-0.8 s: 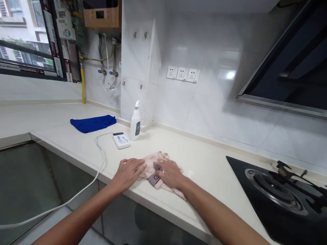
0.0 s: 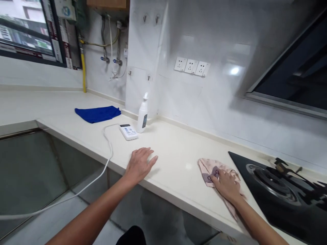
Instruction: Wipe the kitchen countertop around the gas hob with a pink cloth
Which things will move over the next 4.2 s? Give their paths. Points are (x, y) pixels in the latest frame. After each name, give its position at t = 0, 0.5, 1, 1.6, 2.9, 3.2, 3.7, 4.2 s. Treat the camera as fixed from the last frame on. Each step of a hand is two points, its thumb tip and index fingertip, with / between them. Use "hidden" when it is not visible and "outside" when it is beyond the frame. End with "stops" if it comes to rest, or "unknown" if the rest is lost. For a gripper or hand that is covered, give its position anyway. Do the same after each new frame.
pink cloth: (219, 178) (142, 165) (117, 154) (171, 186) outside (299, 215) (243, 182) (213, 158)
left hand: (155, 156)/(154, 152) (130, 159)/(135, 153) (118, 154)/(120, 151) (188, 205)/(185, 186) (174, 172)/(171, 166) (174, 172)/(171, 166) (174, 174)/(172, 168) (173, 168)/(171, 164)
right hand: (212, 176)/(216, 172) (129, 164)/(133, 154) (104, 161)/(107, 148) (167, 198)/(159, 185) outside unknown

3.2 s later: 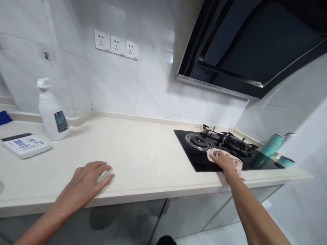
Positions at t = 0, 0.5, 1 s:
pink cloth: (212, 161) (182, 155) (159, 144)

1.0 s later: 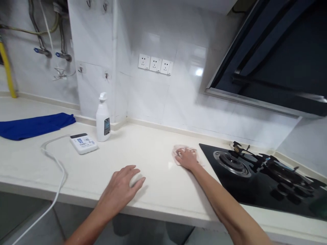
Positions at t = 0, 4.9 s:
pink cloth: (185, 155) (193, 200)
right hand: (176, 156)/(177, 151) (218, 196)/(218, 188)

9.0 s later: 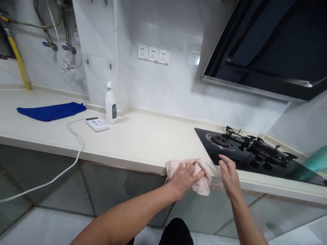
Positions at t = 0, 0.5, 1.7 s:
pink cloth: (190, 175) (177, 171) (286, 192)
left hand: (194, 177)/(203, 169) (166, 166)/(168, 154) (155, 150)/(155, 149)
right hand: (218, 162)/(216, 156) (175, 175)/(183, 162) (282, 189)/(282, 178)

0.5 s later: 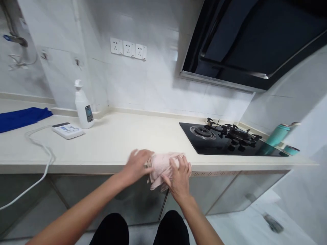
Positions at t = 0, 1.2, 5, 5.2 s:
pink cloth: (165, 169) (256, 169) hidden (139, 192)
left hand: (153, 166)/(154, 153) (140, 152)/(140, 150) (145, 151)/(141, 152) (144, 152)/(141, 153)
right hand: (163, 173)/(169, 159) (253, 167)/(253, 158) unknown

